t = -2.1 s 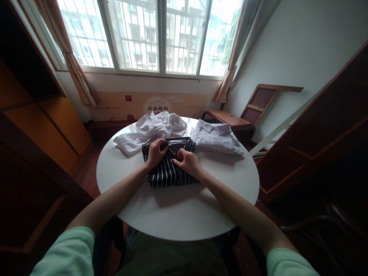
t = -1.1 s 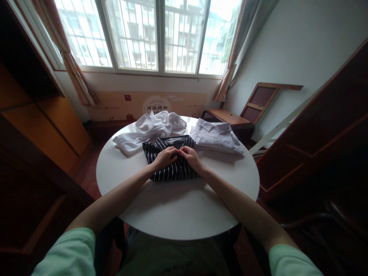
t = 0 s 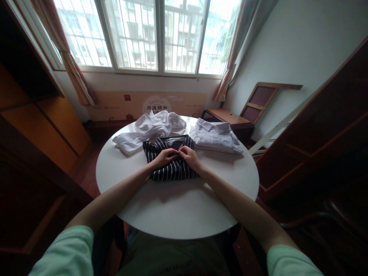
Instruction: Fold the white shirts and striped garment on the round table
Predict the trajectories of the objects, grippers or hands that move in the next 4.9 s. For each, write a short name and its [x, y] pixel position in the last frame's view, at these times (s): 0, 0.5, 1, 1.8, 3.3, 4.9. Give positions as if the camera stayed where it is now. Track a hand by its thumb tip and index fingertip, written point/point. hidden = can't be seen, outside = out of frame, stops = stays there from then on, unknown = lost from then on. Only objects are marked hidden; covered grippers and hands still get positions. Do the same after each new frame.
black shirt with white stripes: [171, 163] [172, 160] [171, 155] [171, 156] [172, 156] [177, 175]
left hand: [178, 156]/[179, 156] [175, 149]/[173, 150] [167, 142]/[166, 144] [176, 152]/[176, 151] [175, 150]/[177, 150] [173, 163]/[168, 165]
right hand: [178, 152]/[179, 154] [185, 146]/[186, 148] [174, 159]/[179, 161] [179, 150]/[180, 156] [185, 147]/[186, 152] [180, 167]/[180, 167]

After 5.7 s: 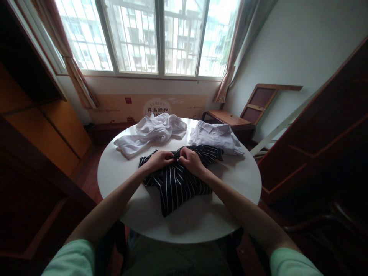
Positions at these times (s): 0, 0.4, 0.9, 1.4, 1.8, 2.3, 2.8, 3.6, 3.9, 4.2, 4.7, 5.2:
black shirt with white stripes: [178, 176] [178, 177] [178, 176] [178, 176] [178, 176] [178, 176] [178, 176] [175, 173] [175, 171] [176, 171] [177, 168] [177, 167]
left hand: [175, 160]/[172, 163] [175, 157]/[173, 162] [174, 157]/[174, 161] [175, 158]/[174, 162] [177, 158]/[173, 162] [174, 159]/[170, 162] [175, 160]/[174, 162] [165, 144]/[163, 146] [162, 144]/[161, 143] [175, 153]/[175, 152] [179, 155]/[177, 152] [174, 156]/[178, 157]
right hand: [180, 158]/[181, 158] [179, 157]/[177, 157] [178, 156]/[177, 156] [179, 155]/[180, 156] [178, 155]/[180, 155] [176, 157]/[178, 157] [178, 154]/[181, 156] [173, 165]/[178, 165] [177, 161]/[178, 163] [178, 158]/[178, 160] [180, 153]/[180, 154] [179, 153]/[179, 153]

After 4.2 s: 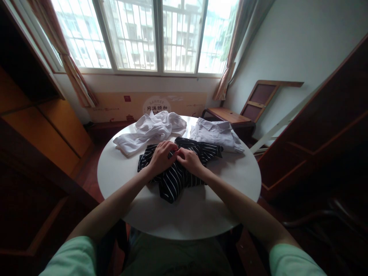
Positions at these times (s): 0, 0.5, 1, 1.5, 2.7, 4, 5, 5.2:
left hand: [175, 151]/[175, 150] [179, 153]/[177, 150] [174, 154]/[178, 155] [178, 155]/[177, 157] [164, 139]/[165, 141] [180, 154]/[180, 156] [179, 154]/[179, 154] [178, 154]/[178, 154]
right hand: [178, 156]/[178, 158] [180, 151]/[180, 152] [179, 151]/[179, 151] [179, 152]/[180, 153] [175, 157]/[173, 155] [185, 147]/[187, 153] [174, 154]/[181, 154] [174, 155]/[182, 153]

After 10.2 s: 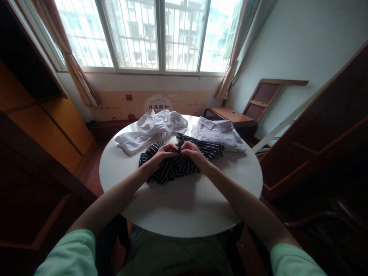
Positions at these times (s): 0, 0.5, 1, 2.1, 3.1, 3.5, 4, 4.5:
left hand: [178, 155]/[177, 151] [176, 157]/[177, 144] [159, 137]/[158, 133] [175, 149]/[172, 148] [178, 154]/[177, 152] [175, 149]/[173, 149] [178, 156]/[178, 149] [173, 154]/[174, 153]
right hand: [181, 151]/[183, 150] [191, 140]/[194, 141] [187, 148]/[186, 145] [177, 157]/[179, 156] [181, 152]/[183, 150] [182, 150]/[184, 149] [178, 153]/[180, 152] [178, 154]/[180, 152]

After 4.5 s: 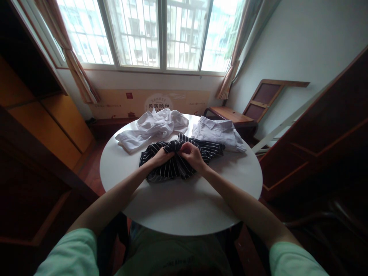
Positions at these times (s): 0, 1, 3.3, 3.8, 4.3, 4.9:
black shirt with white stripes: [177, 161] [177, 162] [181, 164] [181, 175] [143, 96] [143, 124]
left hand: [174, 153]/[175, 152] [180, 155]/[180, 152] [163, 136]/[167, 133] [173, 155]/[176, 150] [154, 94]/[152, 90] [159, 139]/[153, 130]

